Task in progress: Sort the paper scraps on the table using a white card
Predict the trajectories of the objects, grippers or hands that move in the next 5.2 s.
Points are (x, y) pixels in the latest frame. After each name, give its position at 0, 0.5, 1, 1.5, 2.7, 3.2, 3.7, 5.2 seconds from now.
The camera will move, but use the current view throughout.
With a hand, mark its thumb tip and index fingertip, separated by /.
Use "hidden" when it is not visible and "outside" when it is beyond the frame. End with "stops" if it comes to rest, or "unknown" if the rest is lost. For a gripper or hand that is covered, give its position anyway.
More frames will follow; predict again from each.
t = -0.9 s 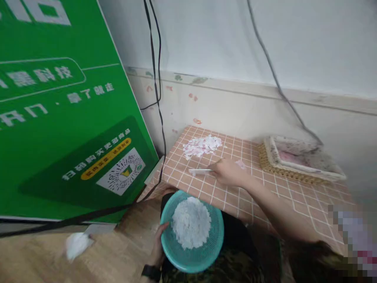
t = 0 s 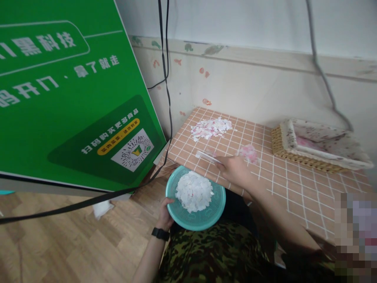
white card: (209, 158) (210, 174) (195, 156) (226, 147) (251, 125) (247, 129) (231, 143) (242, 126)
teal plastic basket of paper scraps: (195, 198) (194, 198) (194, 200) (201, 209) hidden hidden (203, 202) hidden
left hand: (174, 200)/(179, 194) (172, 198)/(177, 190) (173, 198)/(177, 194) (182, 200)/(185, 199) unknown
right hand: (219, 164)/(217, 163) (219, 175)/(214, 173) (203, 172)/(195, 157) (231, 160)/(227, 148) (261, 127)/(259, 127) (257, 131)/(256, 132) (244, 147)/(242, 150) (250, 128)/(247, 128)

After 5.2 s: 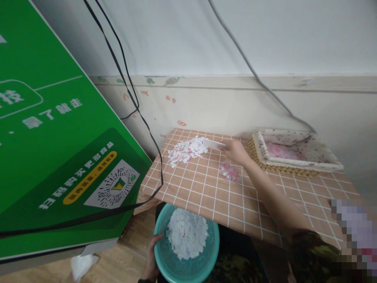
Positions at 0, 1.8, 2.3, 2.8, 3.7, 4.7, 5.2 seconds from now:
white card: (214, 145) (213, 157) (213, 156) (206, 159) (208, 183) (206, 176) (206, 178)
teal plastic basket of paper scraps: hidden (186, 242) (186, 242) (187, 243) (185, 251) stops
small cluster of white paper scraps: hidden (198, 167) (198, 167) (199, 168) (194, 178) (192, 183) (192, 183)
right hand: (221, 146)/(220, 146) (219, 157)/(222, 159) (218, 157)/(220, 159) (212, 159)/(213, 162) (217, 188)/(209, 182) (215, 182)/(211, 180) (214, 183)/(209, 180)

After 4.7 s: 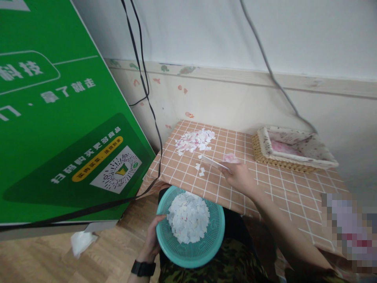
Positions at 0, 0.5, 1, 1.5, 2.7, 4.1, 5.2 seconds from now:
white card: (214, 164) (214, 165) (214, 173) (213, 171) (207, 172) (208, 162) (202, 160)
small cluster of white paper scraps: (200, 169) (200, 169) (199, 172) (198, 173) (197, 177) (197, 166) (197, 165)
right hand: (223, 168)/(218, 167) (222, 169)/(216, 167) (223, 179)/(217, 179) (219, 176)/(216, 179) (214, 175)/(214, 180) (215, 164)/(215, 168) (209, 165)/(204, 163)

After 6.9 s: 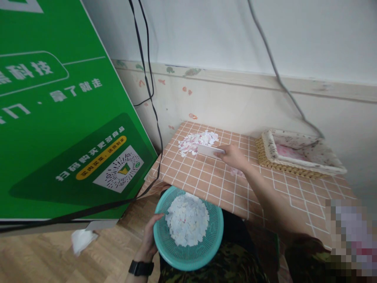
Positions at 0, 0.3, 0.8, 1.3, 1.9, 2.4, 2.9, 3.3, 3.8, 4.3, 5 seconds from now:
white card: (210, 152) (210, 149) (206, 155) (201, 151) (201, 153) (201, 149) (201, 151) stops
right hand: (216, 153)/(214, 154) (217, 152)/(214, 151) (213, 156)/(211, 157) (208, 152)/(209, 156) (207, 153)/(210, 156) (207, 151)/(211, 154) (208, 152)/(208, 155) stops

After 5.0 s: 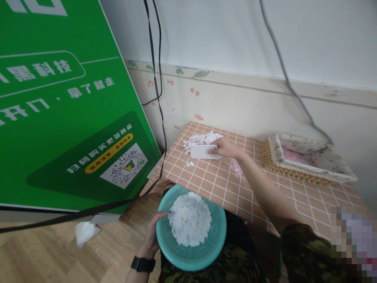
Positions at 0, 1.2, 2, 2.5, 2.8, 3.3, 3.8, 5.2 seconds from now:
white card: (204, 152) (198, 159) (199, 161) (197, 162) (195, 163) (193, 163) (200, 174) (201, 171)
right hand: (211, 152)/(213, 154) (203, 159)/(205, 162) (206, 161)/(208, 164) (204, 163)/(206, 165) (204, 163)/(207, 166) (204, 163)/(207, 166) (212, 182)/(205, 181) (202, 178)/(201, 179)

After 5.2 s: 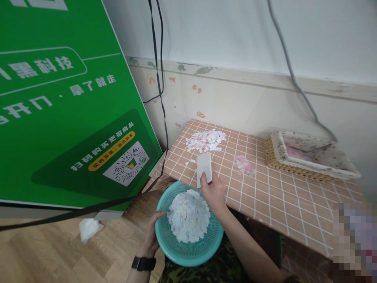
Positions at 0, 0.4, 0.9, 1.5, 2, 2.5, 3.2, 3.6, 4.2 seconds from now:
white card: (204, 168) (203, 166) (208, 165) (197, 166) (200, 167) (189, 179) (205, 156) (179, 174) (221, 161)
teal plastic basket of paper scraps: (189, 223) (187, 222) (187, 223) (181, 215) (179, 212) (177, 210) (178, 219) (190, 230) (194, 230)
left hand: (166, 212)/(170, 212) (164, 212)/(167, 211) (164, 211)/(167, 211) (159, 206)/(161, 206) (157, 201)/(158, 201) (156, 196)/(158, 197) (156, 207)/(157, 208) (168, 213)/(170, 214) (173, 214)/(176, 215)
right hand: (205, 175)/(204, 176) (204, 170)/(204, 171) (210, 169)/(210, 172) (202, 171)/(196, 165) (206, 173)/(201, 168) (199, 181)/(193, 178) (213, 155)/(210, 156) (190, 190)/(180, 177) (227, 174)/(223, 160)

